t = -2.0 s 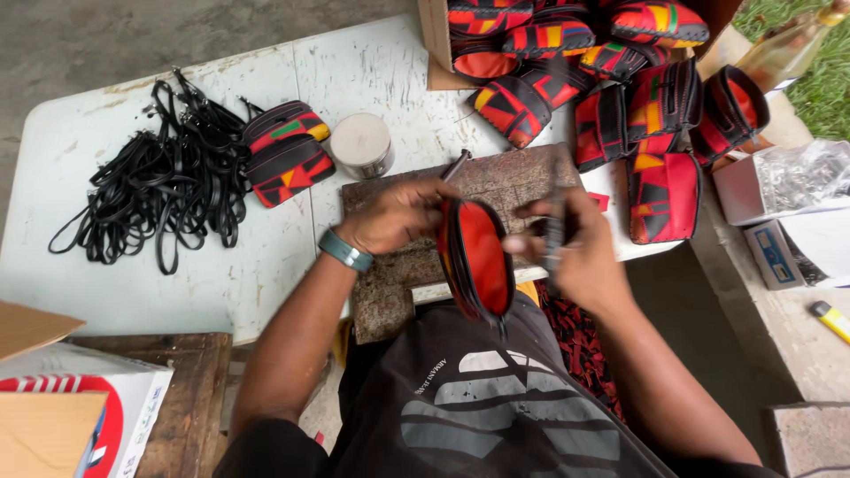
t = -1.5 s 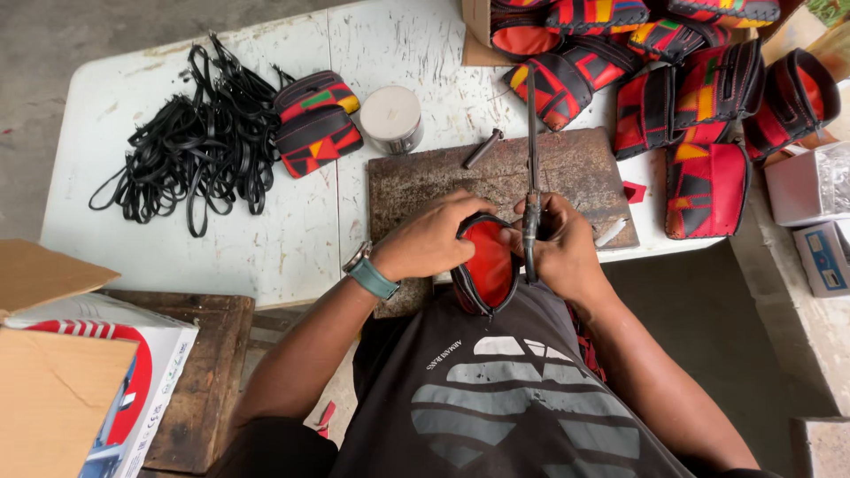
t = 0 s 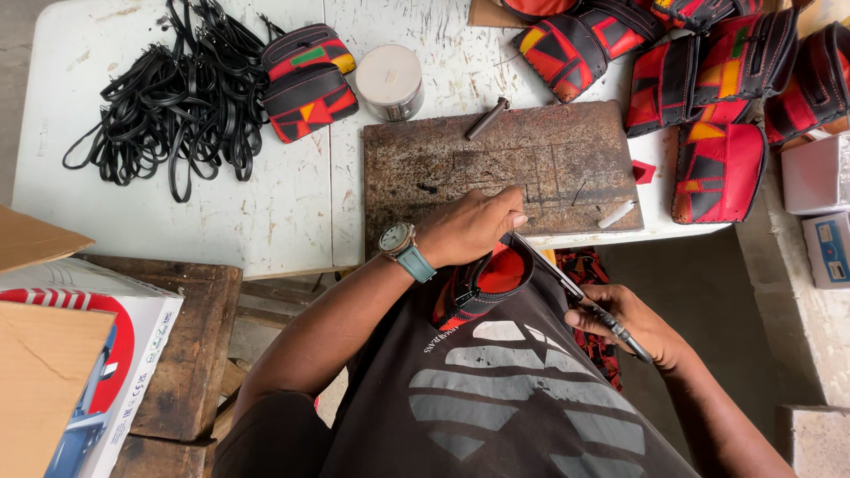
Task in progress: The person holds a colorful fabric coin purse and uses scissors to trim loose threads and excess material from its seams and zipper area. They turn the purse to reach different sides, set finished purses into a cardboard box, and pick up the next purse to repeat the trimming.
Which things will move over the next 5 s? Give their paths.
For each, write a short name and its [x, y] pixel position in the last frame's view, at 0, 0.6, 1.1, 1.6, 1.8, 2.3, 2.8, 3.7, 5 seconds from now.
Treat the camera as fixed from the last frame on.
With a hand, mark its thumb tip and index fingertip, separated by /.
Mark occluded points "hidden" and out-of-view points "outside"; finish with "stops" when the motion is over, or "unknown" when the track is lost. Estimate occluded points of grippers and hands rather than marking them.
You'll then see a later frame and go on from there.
large metal scissors: [584, 300] [583, 305] [572, 265] [549, 195] [524, 239] [521, 254] [575, 201] [507, 222] [554, 217]
red and black patterned coin purse: [483, 284] [487, 287] [490, 289] [498, 238] [489, 271] [491, 292] [499, 252] [516, 257] [515, 250]
left hand: [524, 218]/[513, 209] [530, 221]/[517, 214] [530, 222]/[518, 214] [413, 255]/[363, 198] [514, 285]/[508, 202] [482, 267]/[481, 247] [487, 222]/[497, 200] [524, 223]/[531, 206] [515, 246]/[524, 183]
right hand: [566, 316]/[592, 327] [565, 329]/[597, 332] [544, 294]/[549, 271] [523, 232]/[540, 220] [510, 253]/[526, 242] [528, 270]/[535, 253] [531, 219]/[556, 210] [526, 233]/[543, 202] [541, 233]/[562, 222]

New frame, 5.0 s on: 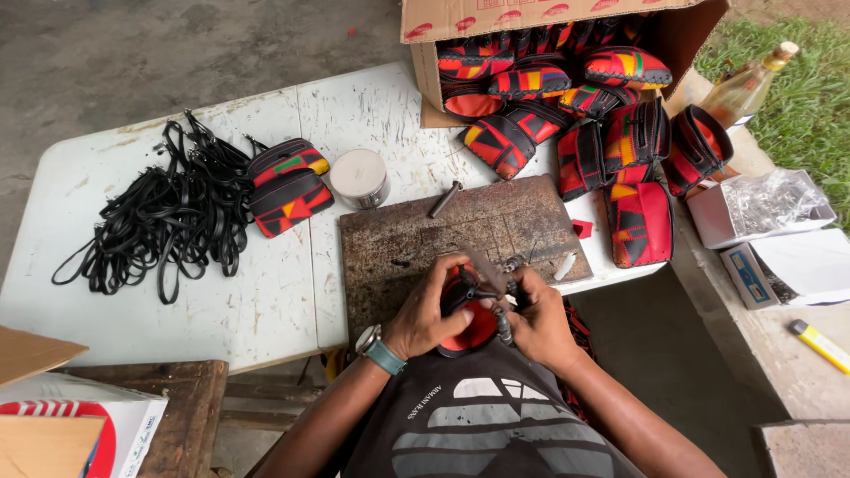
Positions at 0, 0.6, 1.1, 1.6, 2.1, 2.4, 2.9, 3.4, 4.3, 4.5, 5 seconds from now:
large metal scissors: [497, 285] [528, 272] [495, 252] [562, 251] [562, 343] [560, 342] [575, 349] [559, 350] [648, 298] [668, 287] [772, 271]
red and black patterned coin purse: [467, 319] [479, 336] [480, 303] [480, 305] [474, 330] [475, 331] [483, 339] [477, 334] [494, 332] [514, 333] [451, 165]
left hand: [466, 315]/[465, 261] [474, 307]/[478, 321] [485, 245]/[492, 258] [473, 254]/[478, 257] [487, 277]/[481, 284] [495, 278]/[483, 287] [510, 290]/[496, 298] [503, 278]/[490, 292] [520, 330]/[524, 276] [534, 376]/[533, 328] [448, 149]/[427, 116]
right hand: [488, 301]/[504, 289] [497, 311]/[511, 295] [488, 276]/[508, 254] [518, 286]/[534, 273] [561, 368]/[574, 360] [549, 357]/[562, 350] [566, 383]/[602, 383] [553, 367]/[563, 360] [645, 332]/[629, 351] [656, 317]/[628, 329] [715, 279]/[711, 302]

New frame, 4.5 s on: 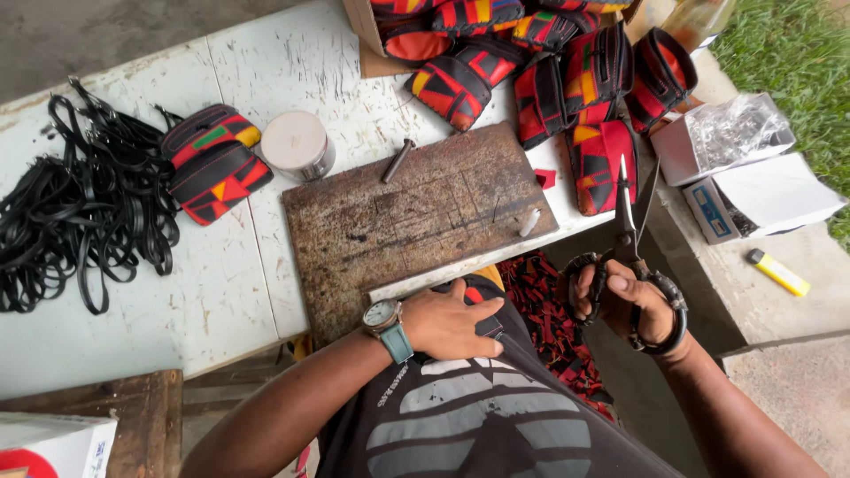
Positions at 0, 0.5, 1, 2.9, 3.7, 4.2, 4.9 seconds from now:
large metal scissors: [628, 248] [731, 223] [632, 117] [760, 96] [484, 180] [490, 194] [480, 196]
red and black patterned coin purse: [478, 305] [374, 145] [563, 87] [689, 102] stops
red and black patterned coin purse: [489, 62] [489, 62] [489, 62] hidden [463, 248] [465, 269] [476, 280]
left hand: [499, 353]/[496, 300] [373, 122]/[345, 80] [572, 51]/[527, 32] unknown
right hand: [617, 281]/[590, 294] [675, 237]/[671, 259] [573, 162]/[615, 142] [721, 113]/[741, 116] [480, 222]/[490, 204] [482, 241]/[486, 217] [481, 242]/[483, 220]

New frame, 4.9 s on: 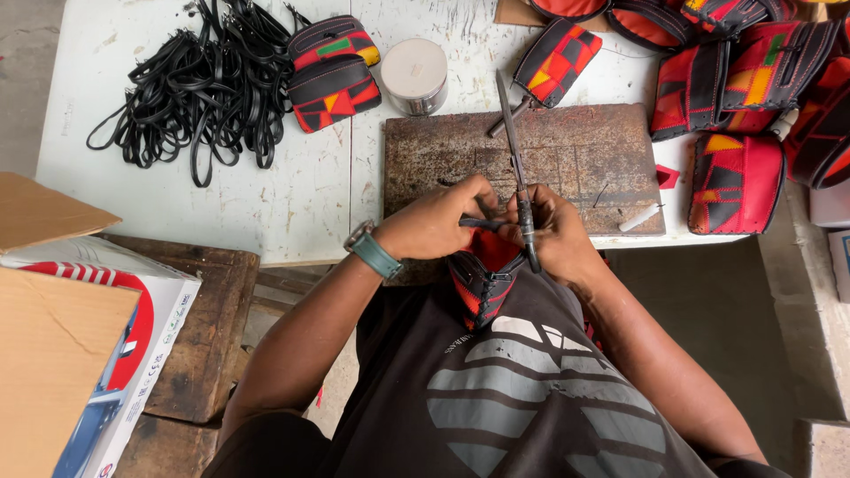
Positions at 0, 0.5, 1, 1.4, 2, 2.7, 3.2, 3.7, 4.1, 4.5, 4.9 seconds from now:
large metal scissors: [519, 183] [552, 180] [551, 187] [524, 191] [587, 190] [604, 300] [606, 289] [601, 289] [632, 263] [498, 279] [523, 216]
red and black patterned coin purse: [485, 272] [490, 282] [494, 285] [491, 295] [495, 291] [496, 289] [499, 290] [499, 290] [502, 289] [480, 288] [493, 250]
left hand: [469, 231]/[488, 201] [499, 239]/[495, 226] [508, 214]/[499, 207] [495, 250]/[499, 215] [513, 247]/[506, 235] [521, 220]/[507, 215] [526, 217]/[516, 215] [524, 215]/[513, 212] [523, 215]/[511, 214] [502, 247]/[524, 228] [498, 286]/[492, 180]
right hand: [506, 234]/[515, 211] [515, 239]/[528, 213] [511, 246]/[525, 217] [511, 240]/[519, 214] [546, 225]/[560, 224] [593, 326]/[605, 324] [588, 314]/[596, 306] [581, 312]/[610, 312] [598, 301]/[615, 293] [513, 279]/[512, 259] [521, 239]/[533, 227]

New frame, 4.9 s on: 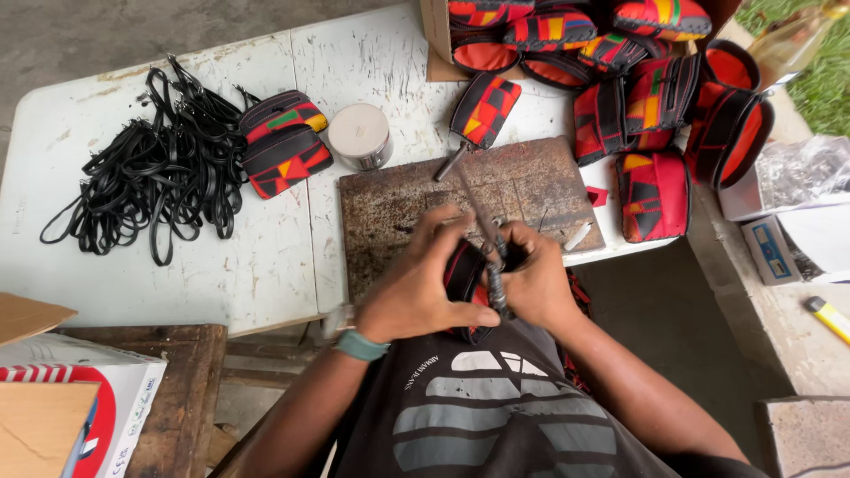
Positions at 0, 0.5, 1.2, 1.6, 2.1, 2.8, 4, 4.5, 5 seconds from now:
large metal scissors: [490, 246] [510, 271] [495, 279] [518, 268] [514, 235] [543, 292] [617, 261] [709, 241] [721, 215]
red and black patterned coin purse: [467, 281] [477, 314] [478, 318] [470, 327] [469, 293] [440, 271] [477, 268] [588, 92] [585, 93]
red and black patterned coin purse: [485, 109] [485, 109] [485, 109] [485, 109] [485, 109] [485, 109] [485, 109] [485, 109] [488, 68]
left hand: [476, 315]/[455, 217] [470, 296]/[469, 261] [458, 303]/[464, 284] [470, 288]/[472, 298] [476, 237]/[476, 251] [473, 219]/[438, 251] [492, 254]/[508, 215] [596, 80]/[568, 59] [471, 101]/[464, 92]
right hand: [492, 267]/[501, 254] [495, 290]/[500, 268] [502, 298]/[502, 279] [491, 310]/[506, 296] [485, 260]/[508, 247] [536, 316]/[536, 305] [598, 294]/[614, 315] [676, 263]/[680, 278] [679, 240]/[681, 257]

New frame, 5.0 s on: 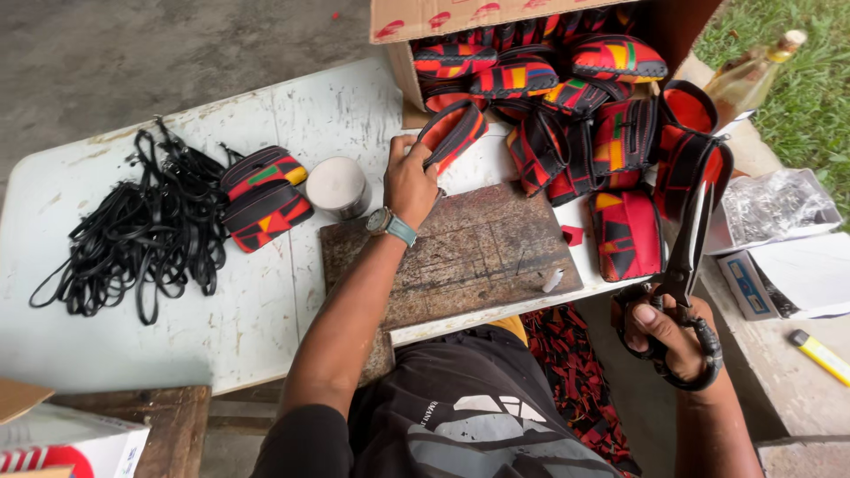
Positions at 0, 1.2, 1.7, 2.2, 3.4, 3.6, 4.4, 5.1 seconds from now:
large metal scissors: [680, 281] [489, 265] [476, 280] [559, 297] [586, 318] [452, 376] [543, 282] [525, 277]
red and black patterned coin purse: [450, 135] [452, 347] [451, 371] [458, 384] [476, 369] [453, 394] [486, 334] [470, 348]
left hand: [437, 165]/[429, 158] [439, 310]/[450, 300] [458, 334]/[454, 320] [466, 325]/[456, 323] [489, 304]/[483, 298] [483, 340]/[477, 313] [487, 326]/[493, 275] [451, 309]/[465, 317]
right hand: [641, 306]/[646, 322] [477, 313]/[480, 288] [480, 331]/[475, 306] [530, 333]/[546, 337] [546, 356]/[555, 344] [478, 378]/[470, 355] [512, 305]/[524, 300] [493, 316]/[507, 309]

